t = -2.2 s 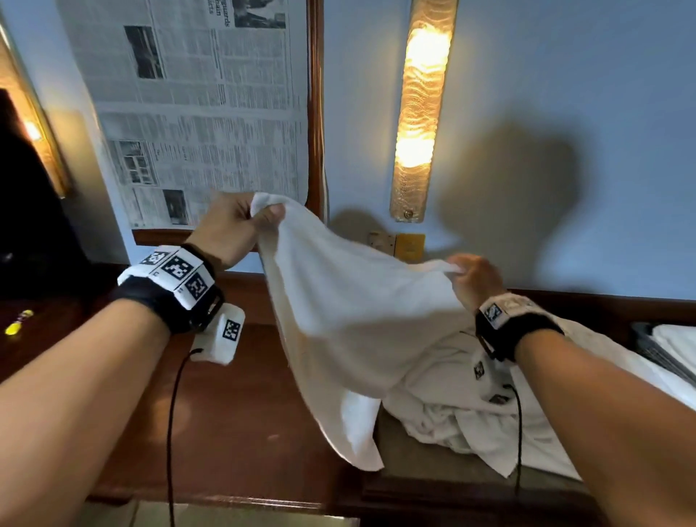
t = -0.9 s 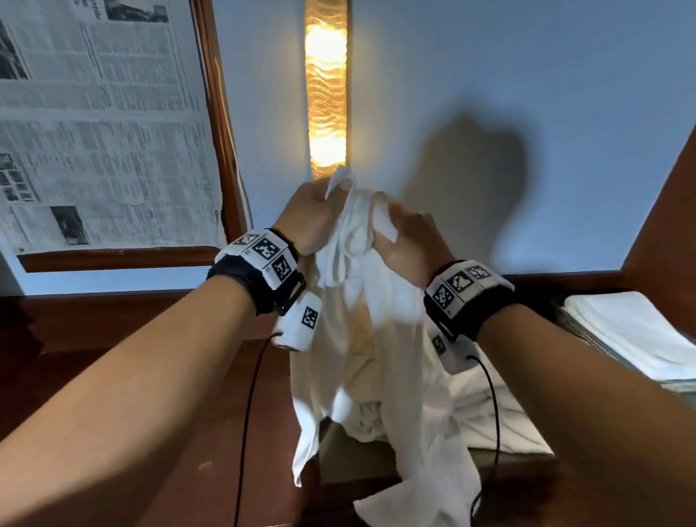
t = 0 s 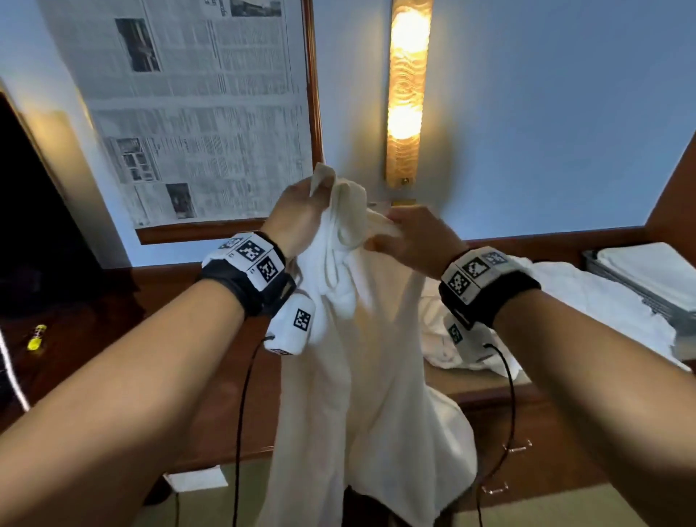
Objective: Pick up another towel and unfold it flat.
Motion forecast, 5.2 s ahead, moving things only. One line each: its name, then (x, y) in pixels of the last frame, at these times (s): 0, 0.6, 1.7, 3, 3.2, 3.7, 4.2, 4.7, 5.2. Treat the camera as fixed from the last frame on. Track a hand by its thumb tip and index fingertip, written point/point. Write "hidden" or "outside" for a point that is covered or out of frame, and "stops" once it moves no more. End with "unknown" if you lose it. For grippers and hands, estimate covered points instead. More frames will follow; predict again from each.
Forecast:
white hotel towel with gold lettering: (359, 364) (295, 378) (352, 331) (121, 278) (87, 283) (147, 313) (212, 329) (247, 363) (261, 381)
left hand: (333, 178)/(338, 210) (255, 233)/(262, 253) (340, 217)/(345, 216) (86, 60)/(102, 62) (61, 65)/(64, 59) (116, 127)/(136, 147) (167, 109)/(173, 111) (130, 173)/(139, 180) (256, 236)/(260, 245)
right hand: (366, 240)/(386, 243) (348, 279)/(335, 283) (447, 253)/(442, 257) (93, 38)/(99, 58) (60, 52)/(60, 69) (118, 104)/(145, 126) (247, 238)/(249, 254) (423, 389)/(427, 393) (263, 258)/(280, 276)

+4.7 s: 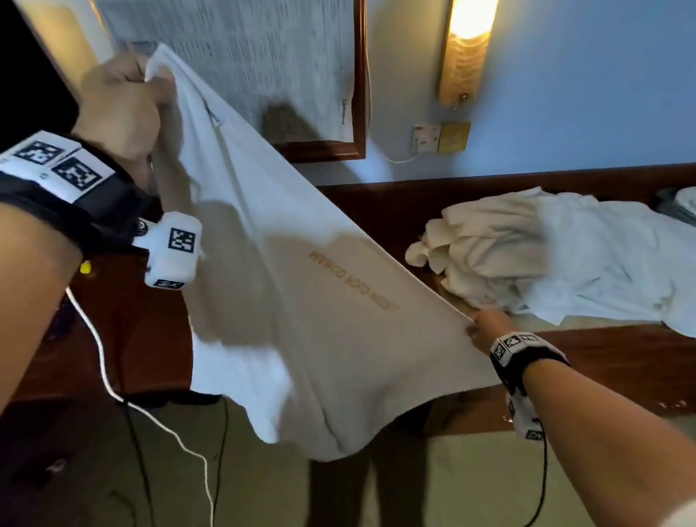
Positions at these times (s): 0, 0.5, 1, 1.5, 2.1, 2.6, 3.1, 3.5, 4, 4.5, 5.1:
white hotel towel with gold lettering: (299, 299) (323, 320) (286, 306) (250, 334) (210, 358) (298, 291) (341, 302) (295, 347) (266, 287) (247, 338) (254, 396)
left hand: (163, 74)/(175, 82) (313, 159)/(320, 169) (224, 110)/(209, 128) (134, 122)/(126, 144) (252, 176)/(249, 193) (261, 198)/(261, 209) (295, 229)/(285, 254) (293, 195)/(288, 211) (196, 305)/(205, 307) (107, 252)/(113, 252) (63, 331)/(69, 334)
right hand: (471, 331)/(474, 335) (323, 185)/(340, 207) (341, 288)/(355, 302) (461, 408)/(460, 417) (244, 189)/(254, 199) (278, 48)/(277, 60) (360, 83)/(361, 86) (303, 235)/(305, 231) (262, 108)/(271, 114) (358, 230)/(363, 231) (443, 315)/(445, 318)

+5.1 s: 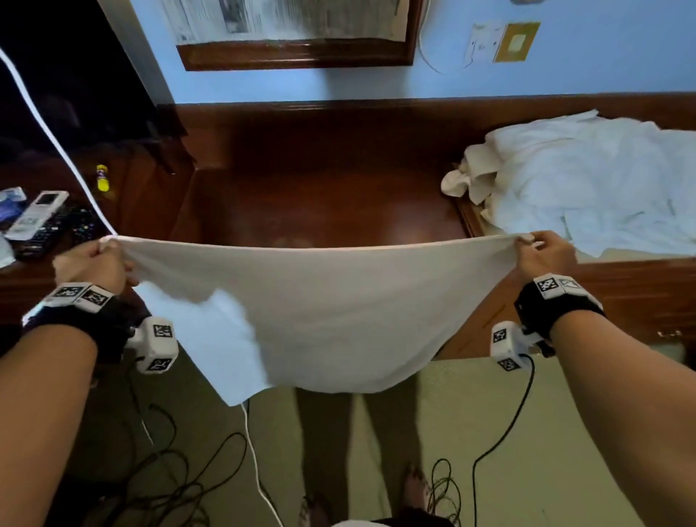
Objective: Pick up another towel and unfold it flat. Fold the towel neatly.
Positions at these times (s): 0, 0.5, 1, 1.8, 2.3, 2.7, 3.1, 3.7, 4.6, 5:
white hotel towel with gold lettering: (326, 313) (308, 291) (318, 198) (328, 229) (324, 225) (321, 220) (321, 222) (318, 214) (322, 220) (323, 217)
left hand: (114, 245)/(117, 250) (103, 227)/(128, 222) (160, 122)/(167, 116) (278, 222)/(266, 204) (281, 235)/(266, 221) (281, 252)/(268, 237) (282, 234)/(270, 219) (273, 267)/(261, 255) (238, 299)/(244, 300) (224, 260)/(231, 264)
right hand: (524, 237)/(521, 241) (514, 221)/(513, 213) (459, 117)/(465, 107) (387, 215)/(397, 201) (379, 226)/(389, 212) (380, 240)/(391, 226) (378, 227)/(388, 213) (396, 258)/(407, 243) (423, 285)/(420, 282) (432, 248)/(427, 255)

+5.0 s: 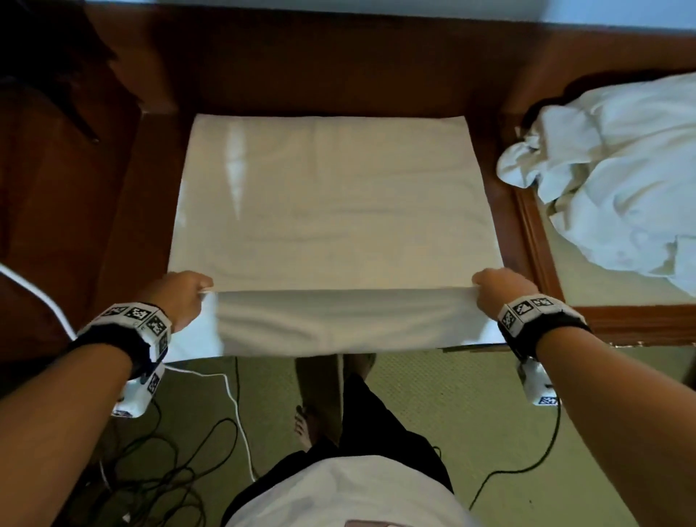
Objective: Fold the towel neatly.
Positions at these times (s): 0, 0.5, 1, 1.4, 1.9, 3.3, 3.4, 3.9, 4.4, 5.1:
white hotel towel with gold lettering: (335, 234) (334, 200) (333, 207) (333, 226) (333, 226) (333, 241) (336, 241) (337, 240) (341, 229) (330, 277)
left hand: (187, 294)/(196, 306) (198, 200)/(207, 204) (263, 274)/(248, 243) (303, 295)/(290, 263) (310, 289)/(291, 258) (272, 184)/(264, 181) (271, 172)/(264, 162) (261, 160)/(259, 152) (241, 161)/(227, 161) (256, 332)/(264, 296)
right hand: (490, 290)/(478, 293) (467, 196)/(457, 199) (418, 264)/(428, 237) (355, 284)/(361, 254) (437, 247)/(452, 228) (406, 186)/(408, 175) (411, 170)/(410, 158) (419, 157)/(419, 148) (445, 146)/(447, 145) (465, 324)/(450, 286)

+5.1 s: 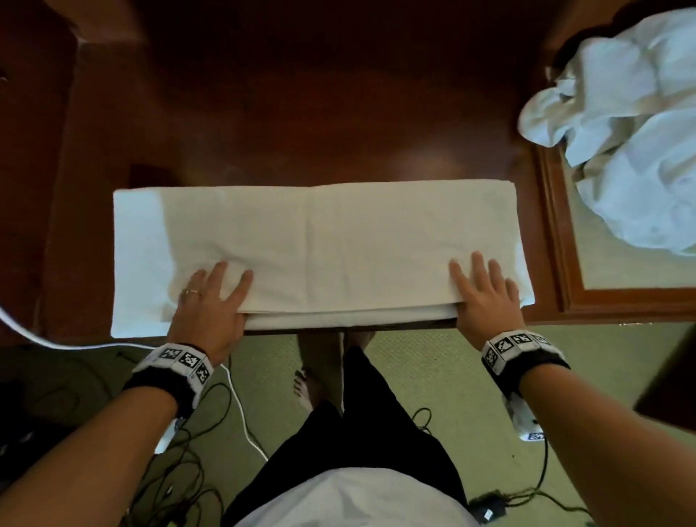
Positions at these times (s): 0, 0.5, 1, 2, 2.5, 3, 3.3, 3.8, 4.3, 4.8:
white hotel towel with gold lettering: (318, 255) (320, 221) (327, 218) (317, 224) (323, 222) (319, 222) (315, 225) (336, 217) (393, 168) (369, 205)
left hand: (233, 318)/(242, 277) (243, 290)/(248, 253) (169, 277)/(180, 238) (273, 234)/(257, 199) (333, 240)/(318, 204) (333, 238)/(316, 202) (334, 239)/(314, 201) (330, 223)/(312, 201) (290, 234)/(289, 233) (266, 252)/(293, 224)
right hand: (469, 310)/(455, 267) (482, 284)/(462, 240) (429, 284)/(404, 252) (326, 242)/(331, 208) (394, 215)/(400, 183) (447, 252)/(456, 219) (512, 247)/(518, 233) (513, 187)/(521, 184) (519, 55)/(530, 35) (352, 308)/(357, 272)

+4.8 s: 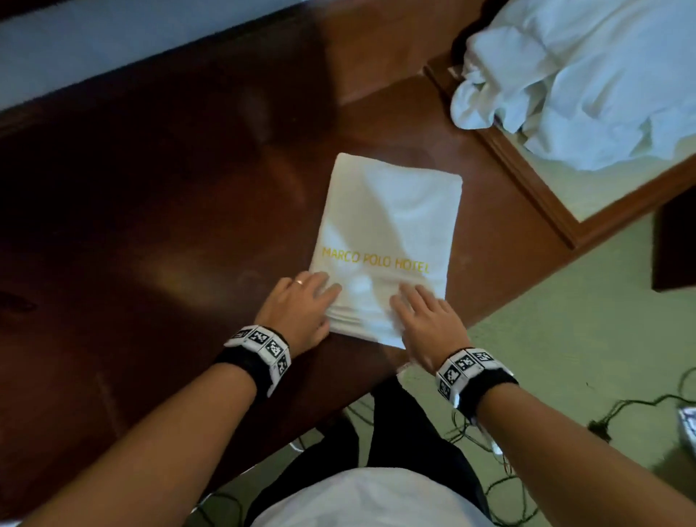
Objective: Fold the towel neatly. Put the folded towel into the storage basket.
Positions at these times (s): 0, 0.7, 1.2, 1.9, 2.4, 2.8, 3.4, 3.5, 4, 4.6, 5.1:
white hotel towel with gold lettering: (384, 248) (384, 247) (382, 255) (382, 262) (383, 262) (392, 274) (670, 165) outside outside outside outside
left hand: (321, 332)/(330, 296) (312, 312)/(320, 299) (354, 336)/(332, 315) (377, 233)/(373, 191) (348, 270)/(314, 271) (376, 286)/(345, 276) (675, 150)/(628, 116) outside outside outside outside
right hand: (415, 340)/(401, 307) (432, 341)/(423, 322) (408, 300)/(416, 303) (394, 234)/(401, 202) (430, 279)/(443, 276) (435, 286)/(455, 291) outside outside outside outside outside

